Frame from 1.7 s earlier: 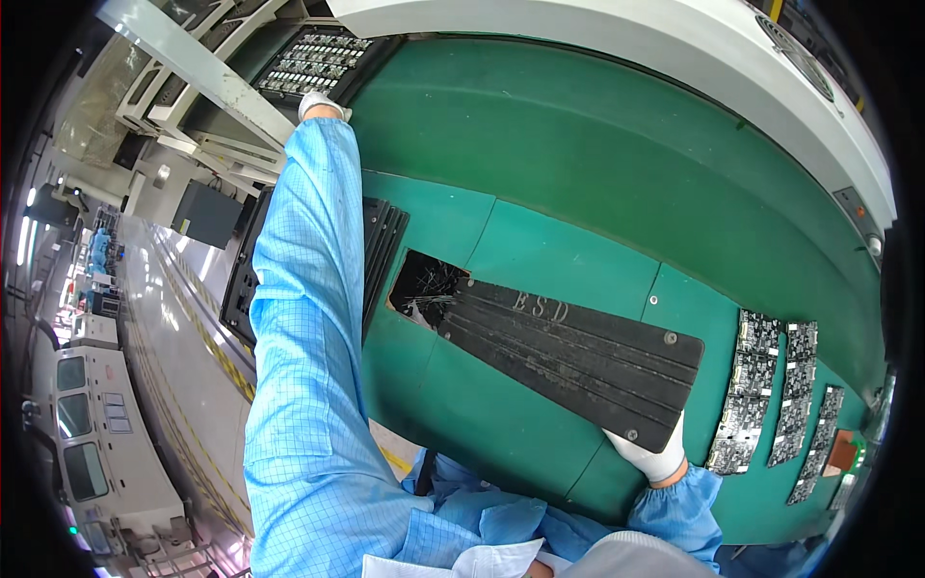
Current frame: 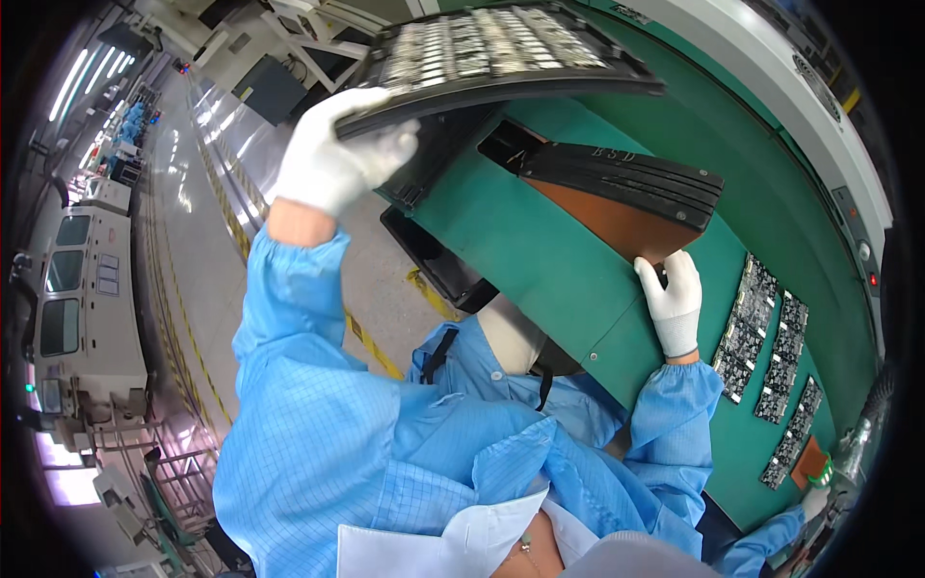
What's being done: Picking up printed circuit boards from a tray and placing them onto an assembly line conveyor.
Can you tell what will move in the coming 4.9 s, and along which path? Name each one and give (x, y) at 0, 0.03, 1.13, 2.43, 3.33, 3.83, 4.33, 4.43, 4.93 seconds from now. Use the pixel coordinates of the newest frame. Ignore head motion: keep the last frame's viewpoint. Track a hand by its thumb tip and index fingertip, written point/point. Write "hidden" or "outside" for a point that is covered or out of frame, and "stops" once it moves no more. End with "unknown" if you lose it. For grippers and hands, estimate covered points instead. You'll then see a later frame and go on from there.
black carrier tray: (491, 58) (477, 62) (397, 106) (411, 108) stops
printed circuit board panel: (484, 46) (470, 50) (389, 105) stops
left hand: (373, 93)/(396, 90) (360, 102)/(382, 98) (384, 165)/(386, 192) (340, 146)/(340, 126) (312, 119)/(297, 110) (309, 109)/(309, 102) (344, 84)/(338, 72) (341, 83)/(340, 72) (428, 100)/(418, 85)

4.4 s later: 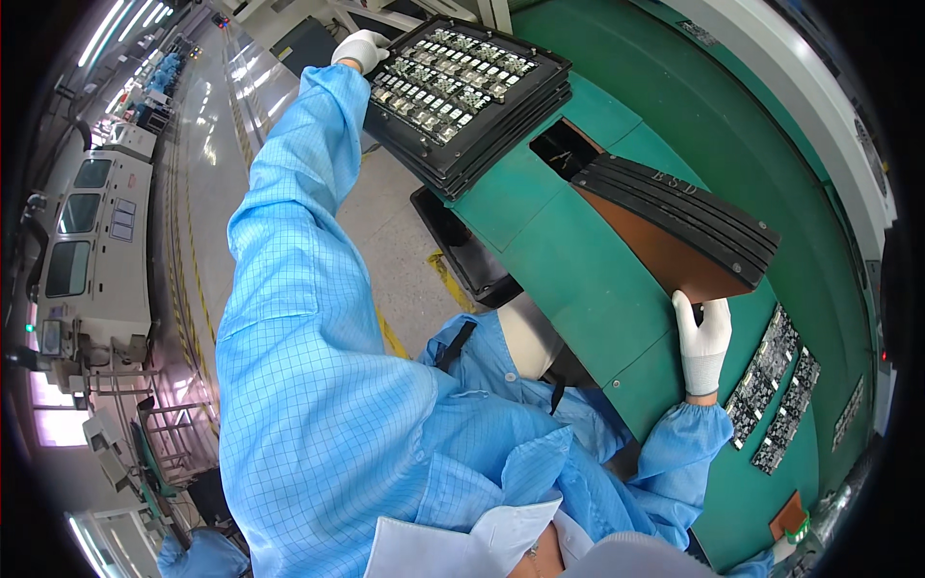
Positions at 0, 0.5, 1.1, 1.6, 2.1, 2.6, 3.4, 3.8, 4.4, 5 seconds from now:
left hand: (386, 54)/(386, 42) (482, 85)/(471, 67) (501, 94)/(494, 80) (521, 56)/(521, 40) (521, 47)/(526, 39) (473, 27)/(481, 14) (470, 20)/(465, 11) (435, 29)/(429, 21) (436, 9)/(431, 11) (425, 120)/(415, 101)

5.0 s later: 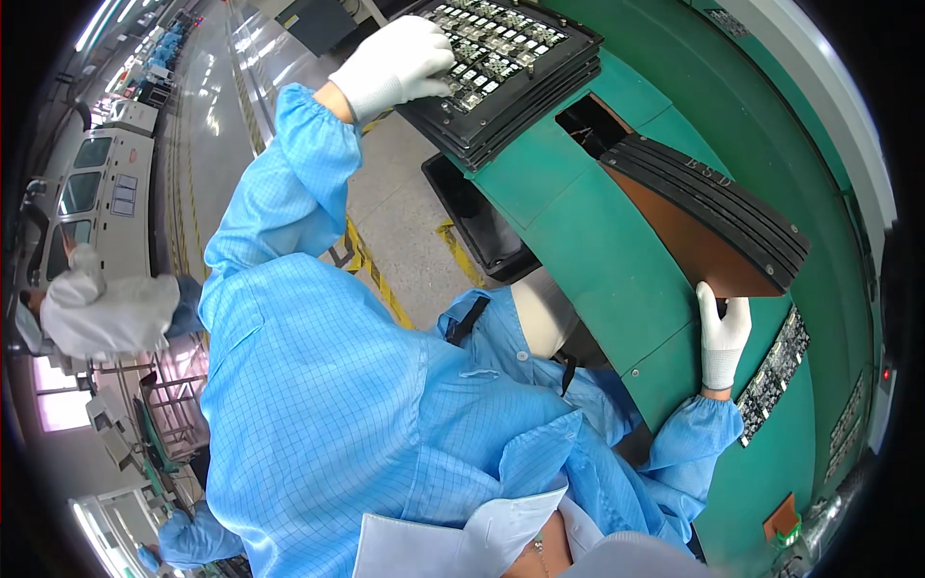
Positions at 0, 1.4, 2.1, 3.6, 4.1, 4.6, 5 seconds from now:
printed circuit board panel: (484, 46) (484, 46) (484, 50) (479, 28) (592, 14) (742, 147) (733, 142)
left hand: (445, 86)/(434, 65) (460, 101)/(459, 80) (457, 71)/(453, 46) (433, 56)/(428, 38) (325, 28)/(340, 12) (573, 298)/(574, 283) (599, 297)/(592, 289)
right hand: (703, 287)/(714, 277) (708, 298)/(724, 291) (747, 278)/(761, 241) (489, 66)/(491, 55) outside (832, 78)/(830, 94) (819, 81)/(823, 107)

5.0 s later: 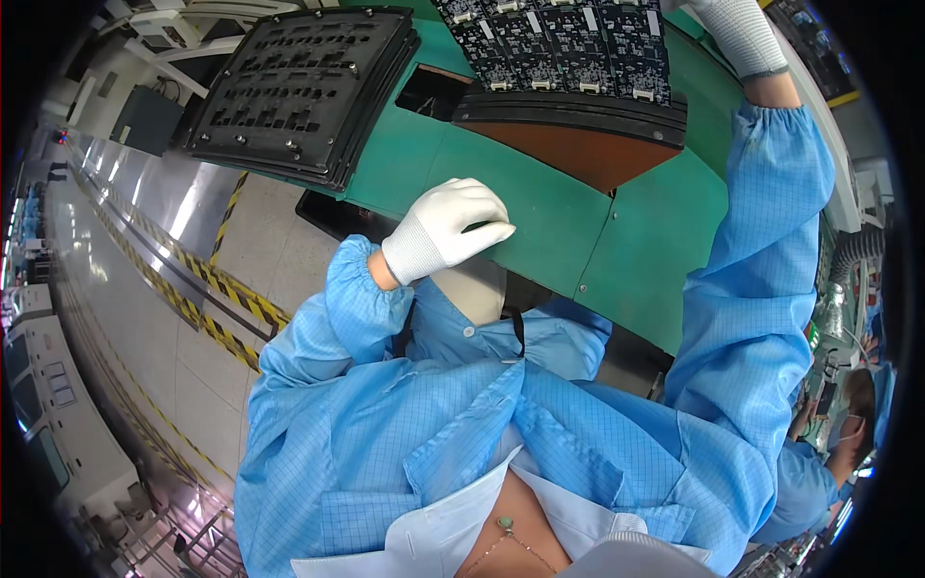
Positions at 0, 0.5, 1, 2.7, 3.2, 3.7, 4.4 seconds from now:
printed circuit board panel: (564, 40) (585, 48) outside (545, 26) (568, 174) (597, 182) (714, 200)
left hand: (507, 234)/(497, 230) (499, 219)/(495, 216) (480, 50)/(497, 43) outside (496, 218)/(552, 182) (545, 248)/(607, 212) (674, 158)/(731, 163)
right hand: outside (666, 13)/(660, 16) outside (878, 238)/(864, 189) (878, 233)/(860, 178) (804, 174)/(776, 147) (775, 221)/(762, 199)

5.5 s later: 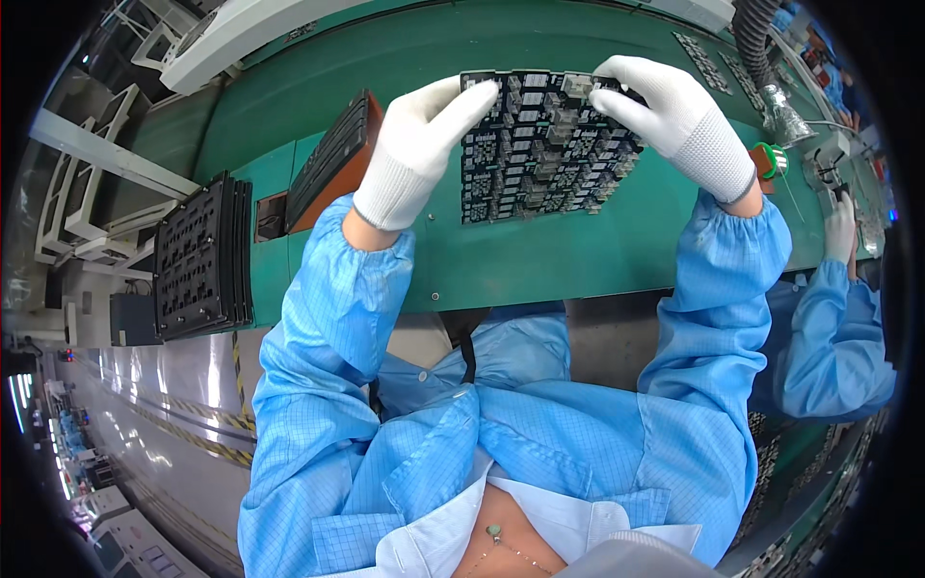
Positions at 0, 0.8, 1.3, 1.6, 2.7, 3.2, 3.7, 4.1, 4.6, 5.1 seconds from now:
printed circuit board panel: (546, 144) (531, 155) (598, 171) (563, 172) (575, 150) (687, 113) (702, 162) (740, 198) stops
printed circuit board half-panel: hidden hidden (644, 81) (667, 95) (705, 143) hidden hidden hidden hidden hidden
left hand: (492, 91)/(497, 83) (502, 97)/(537, 98) (523, 58)/(560, 81) (471, 69)/(519, 78) (479, 75)/(524, 79) (517, 129)/(528, 137) (555, 159)/(556, 155) (553, 164)/(554, 157) (504, 146)/(470, 134) (506, 146)/(478, 134)
right hand: (604, 99)/(602, 77) (594, 117)/(597, 100) (645, 37)/(661, 30) (719, 66)/(723, 56) (631, 221)/(621, 211) (717, 185)/(723, 172) (708, 180)/(725, 159) (521, 117)/(509, 89) (416, 113)/(411, 109) (427, 99)/(422, 100)

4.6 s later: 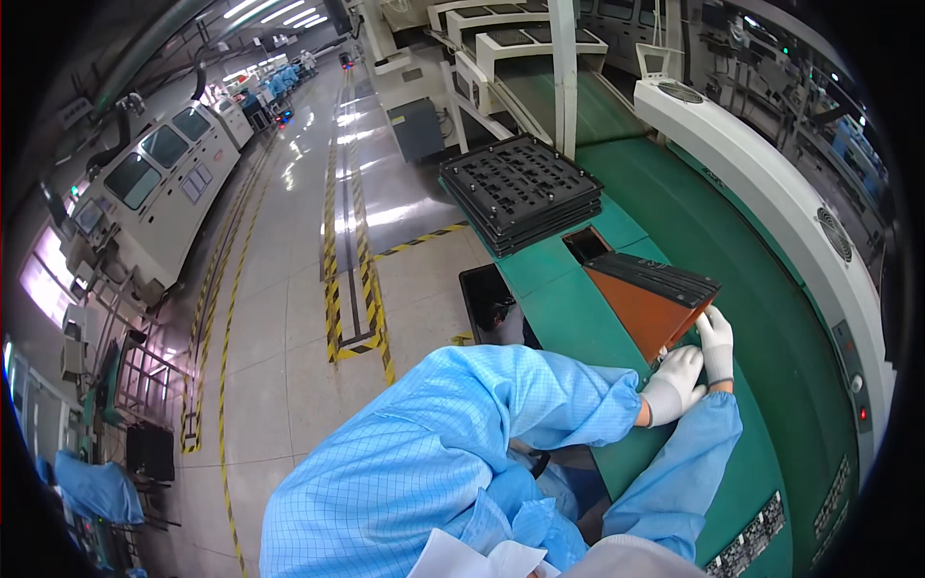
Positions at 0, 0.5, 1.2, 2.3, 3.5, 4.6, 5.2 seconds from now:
right hand: (697, 312)/(697, 307) (709, 314)/(706, 311) (718, 324)/(712, 323) (725, 342)/(720, 341) stops

